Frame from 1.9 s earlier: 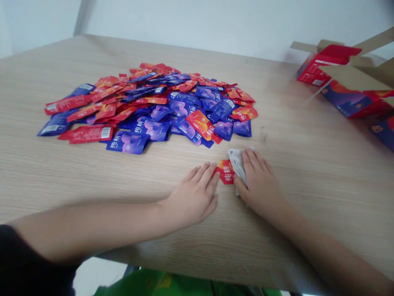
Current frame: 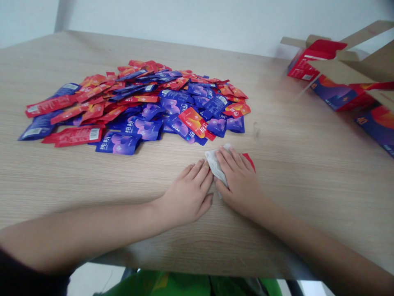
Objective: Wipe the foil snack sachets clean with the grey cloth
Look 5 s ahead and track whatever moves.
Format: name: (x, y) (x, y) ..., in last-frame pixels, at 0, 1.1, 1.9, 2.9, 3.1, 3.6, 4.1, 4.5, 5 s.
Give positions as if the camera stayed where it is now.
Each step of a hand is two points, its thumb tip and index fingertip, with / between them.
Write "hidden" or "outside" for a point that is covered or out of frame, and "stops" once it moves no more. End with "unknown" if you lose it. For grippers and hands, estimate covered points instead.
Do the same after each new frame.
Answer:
grey cloth: (217, 164) (237, 160) (237, 160) (215, 164) (232, 161) (226, 164) (217, 164) stops
right hand: (219, 177)/(217, 153) (233, 168)/(238, 148) (230, 169)/(236, 148) (216, 176)/(217, 153) (225, 173)/(231, 151) (224, 176)/(227, 153) (221, 180)/(220, 155) (224, 178)/(225, 154) (222, 180)/(224, 155)

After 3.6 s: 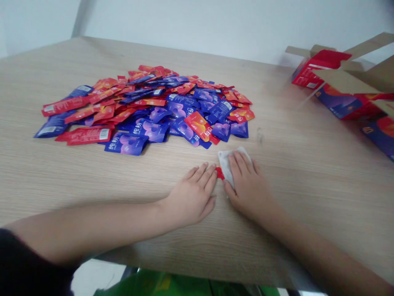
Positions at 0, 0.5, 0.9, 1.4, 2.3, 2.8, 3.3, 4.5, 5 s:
grey cloth: (228, 167) (219, 167) (223, 168) (222, 168) (242, 169) (237, 166) (225, 168) (228, 170) (239, 168)
right hand: (226, 179)/(230, 156) (223, 183)/(222, 159) (226, 182)/(227, 157) (224, 183)/(226, 158) (235, 182)/(242, 157) (233, 179)/(241, 156) (227, 184)/(230, 158) (231, 184)/(237, 159) (235, 181)/(241, 157)

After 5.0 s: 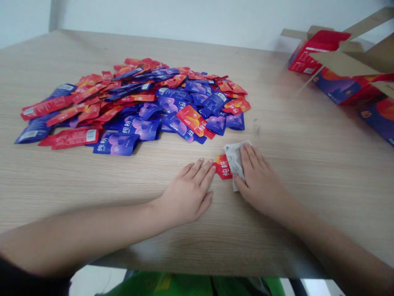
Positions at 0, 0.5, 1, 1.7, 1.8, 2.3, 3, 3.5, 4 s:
grey cloth: (236, 162) (227, 163) (225, 165) (235, 164) (239, 163) (223, 168) (224, 167) (237, 161) (231, 165)
right hand: (233, 176)/(238, 151) (229, 176)/(231, 152) (228, 179)/(229, 153) (234, 177)/(239, 153) (236, 176)/(241, 152) (229, 184)/(227, 156) (227, 181)/(228, 154) (233, 174)/(240, 150) (232, 177)/(237, 151)

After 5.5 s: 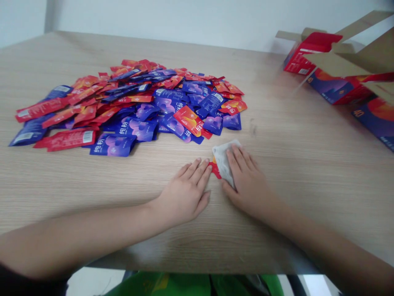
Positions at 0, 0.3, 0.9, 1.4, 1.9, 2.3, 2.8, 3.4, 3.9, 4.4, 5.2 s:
grey cloth: (225, 163) (230, 160) (228, 163) (228, 165) (231, 161) (229, 162) (221, 166) (225, 165) (232, 160) (218, 166) (229, 161)
right hand: (225, 179)/(227, 152) (224, 174)/(230, 149) (223, 178)/(230, 151) (226, 178)/(234, 151) (223, 179)/(232, 152) (223, 176)/(233, 150) (222, 178)/(227, 152) (224, 176)/(232, 151) (225, 173)/(235, 149) (220, 182)/(222, 155) (225, 175)/(230, 150)

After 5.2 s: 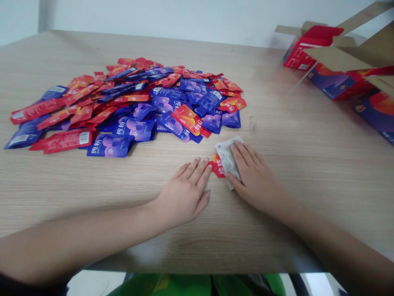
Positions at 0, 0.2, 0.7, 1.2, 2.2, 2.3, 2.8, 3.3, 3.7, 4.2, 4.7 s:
grey cloth: (229, 160) (224, 162) (231, 159) (221, 163) (229, 160) (218, 165) (230, 159) (218, 167) (226, 162) stops
right hand: (225, 175)/(229, 149) (223, 177)/(228, 151) (224, 175)/(233, 148) (219, 181)/(224, 153) (223, 176)/(230, 149) (220, 181)/(223, 152) (222, 178)/(233, 149) (218, 184)/(223, 153) (222, 180)/(229, 151) stops

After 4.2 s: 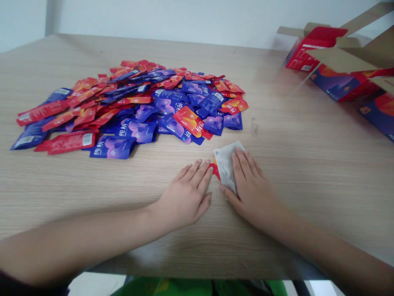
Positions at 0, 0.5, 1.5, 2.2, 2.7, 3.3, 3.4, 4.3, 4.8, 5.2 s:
grey cloth: (227, 166) (228, 163) (229, 162) (236, 163) (228, 166) (222, 166) (232, 162) (237, 163) (229, 168) (227, 163)

